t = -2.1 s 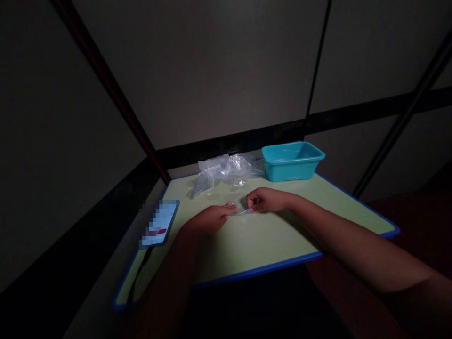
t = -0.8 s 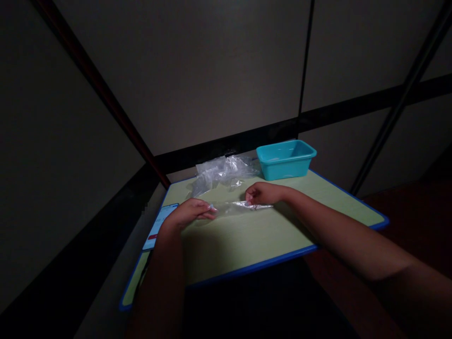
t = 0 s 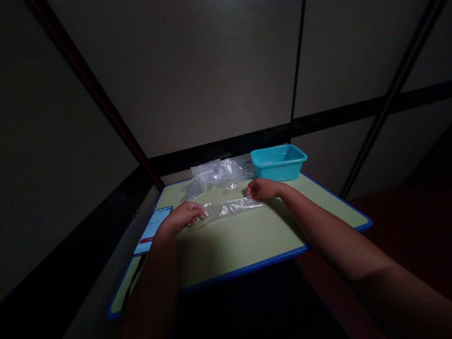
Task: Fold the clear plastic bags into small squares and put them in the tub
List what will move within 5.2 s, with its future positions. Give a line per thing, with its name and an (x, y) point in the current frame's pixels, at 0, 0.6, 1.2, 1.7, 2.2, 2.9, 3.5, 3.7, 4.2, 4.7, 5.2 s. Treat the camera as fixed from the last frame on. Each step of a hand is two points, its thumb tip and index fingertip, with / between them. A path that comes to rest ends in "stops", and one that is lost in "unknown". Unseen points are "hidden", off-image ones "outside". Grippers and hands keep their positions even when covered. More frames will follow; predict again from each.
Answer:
left hand: (205, 210)/(206, 216) (206, 207)/(203, 213) (204, 205)/(201, 210) (201, 205)/(199, 209) (197, 208)/(197, 209) (197, 205)/(197, 205) stops

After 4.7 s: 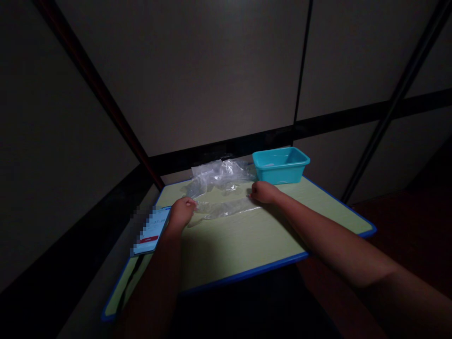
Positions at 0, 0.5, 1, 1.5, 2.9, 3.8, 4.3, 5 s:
right hand: (250, 196)/(254, 196) (249, 196)/(254, 195) (249, 197)/(254, 195) (238, 200)/(235, 189) (239, 221)/(233, 200) (237, 221)/(232, 200) (238, 223)/(231, 200) (241, 205)/(240, 189)

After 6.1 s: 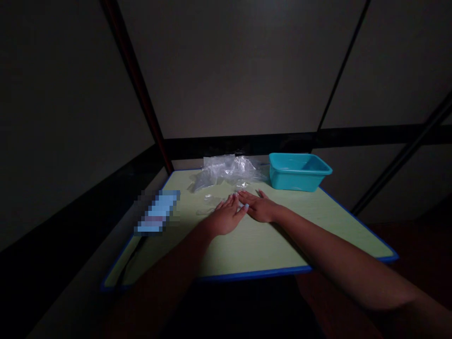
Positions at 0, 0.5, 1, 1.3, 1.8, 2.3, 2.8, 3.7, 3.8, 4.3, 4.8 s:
left hand: (246, 206)/(241, 196) (218, 209)/(210, 206) (213, 212)/(209, 210) (213, 205)/(208, 204) (211, 210)/(209, 210) (208, 206)/(204, 207) (266, 222)/(261, 197) (262, 214)/(259, 195) (260, 212)/(256, 195) (240, 202)/(235, 191) (215, 213)/(210, 211)
right hand: (242, 208)/(235, 195) (248, 210)/(242, 193) (240, 210)/(233, 195) (240, 214)/(232, 198) (240, 214)/(233, 198) (242, 207)/(234, 192) (243, 214)/(235, 195) (244, 220)/(232, 203) (243, 218)/(231, 201) (241, 209)/(233, 195) (244, 207)/(236, 192)

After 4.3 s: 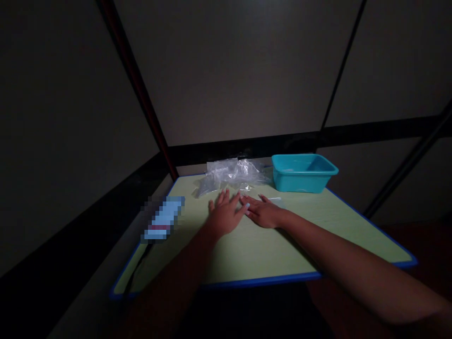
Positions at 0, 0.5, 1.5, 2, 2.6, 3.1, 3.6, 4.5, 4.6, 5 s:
left hand: (243, 205)/(239, 195) (219, 217)/(214, 216) (216, 215)/(212, 216) (215, 212)/(211, 213) (221, 203)/(216, 204) (230, 200)/(228, 193) (266, 224)/(255, 204) (251, 219)/(246, 202) (240, 215)/(237, 205) (216, 220)/(214, 216)
right hand: (245, 213)/(237, 199) (248, 210)/(240, 196) (249, 208)/(242, 194) (249, 211)/(241, 197) (249, 211)/(242, 196) (249, 207)/(242, 195) stops

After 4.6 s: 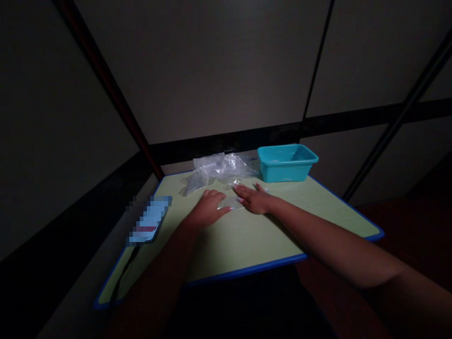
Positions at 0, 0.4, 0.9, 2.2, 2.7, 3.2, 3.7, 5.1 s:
left hand: (230, 210)/(227, 200) (205, 216)/(203, 213) (198, 213)/(197, 215) (244, 206)/(234, 196) (230, 198)/(216, 191) (239, 204)/(227, 194) (236, 202)/(226, 190) (228, 200)/(221, 189)

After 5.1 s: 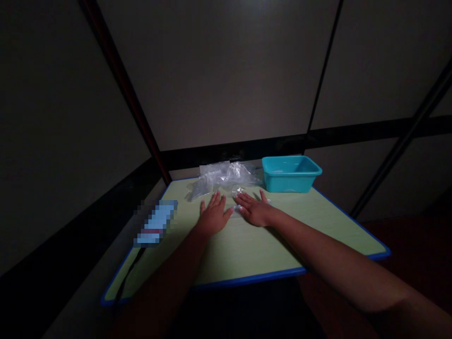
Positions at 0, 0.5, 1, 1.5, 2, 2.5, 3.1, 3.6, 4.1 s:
right hand: (238, 209)/(233, 197) (232, 217)/(228, 203) (235, 216)/(230, 202) (245, 210)/(242, 196) (252, 212)/(250, 194) (250, 212)/(247, 195) (249, 197)/(247, 194) (252, 202)/(256, 197) (251, 200)/(254, 197)

